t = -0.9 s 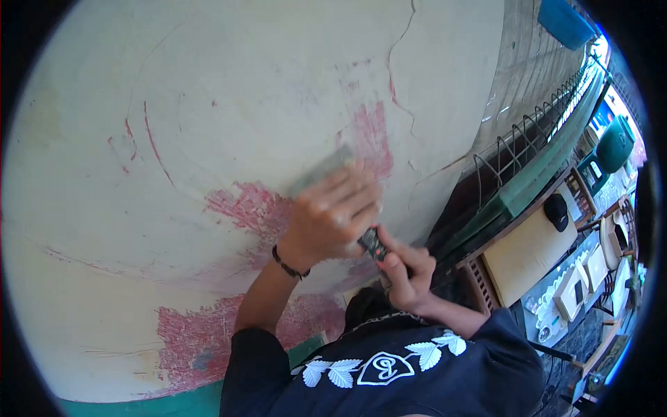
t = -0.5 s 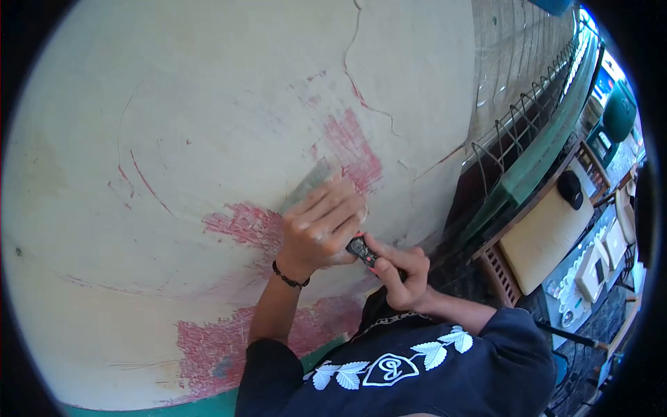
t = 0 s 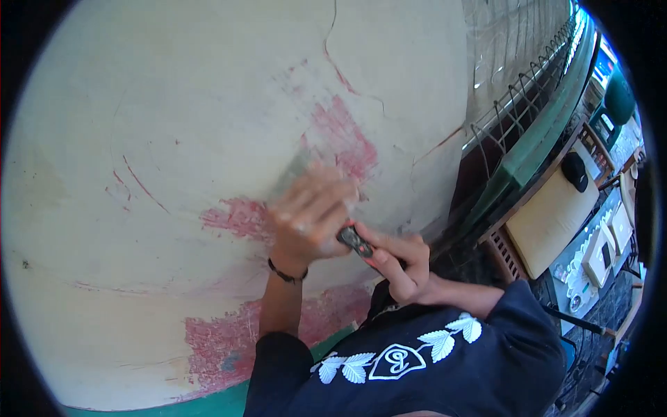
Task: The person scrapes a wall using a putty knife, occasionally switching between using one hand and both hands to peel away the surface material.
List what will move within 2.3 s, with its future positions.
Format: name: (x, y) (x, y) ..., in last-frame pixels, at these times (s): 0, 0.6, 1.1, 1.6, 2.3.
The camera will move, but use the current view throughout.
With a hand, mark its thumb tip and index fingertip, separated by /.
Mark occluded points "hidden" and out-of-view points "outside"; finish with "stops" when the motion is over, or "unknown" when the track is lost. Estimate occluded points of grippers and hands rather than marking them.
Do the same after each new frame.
left hand: (351, 221)/(347, 200) (351, 220)/(347, 198) (348, 226)/(346, 209) (339, 224)/(337, 207) (333, 227)/(333, 212)
right hand: (378, 252)/(360, 226) (377, 249)/(357, 223) (376, 268)/(357, 240) (373, 257)/(358, 234) (370, 250)/(354, 228)

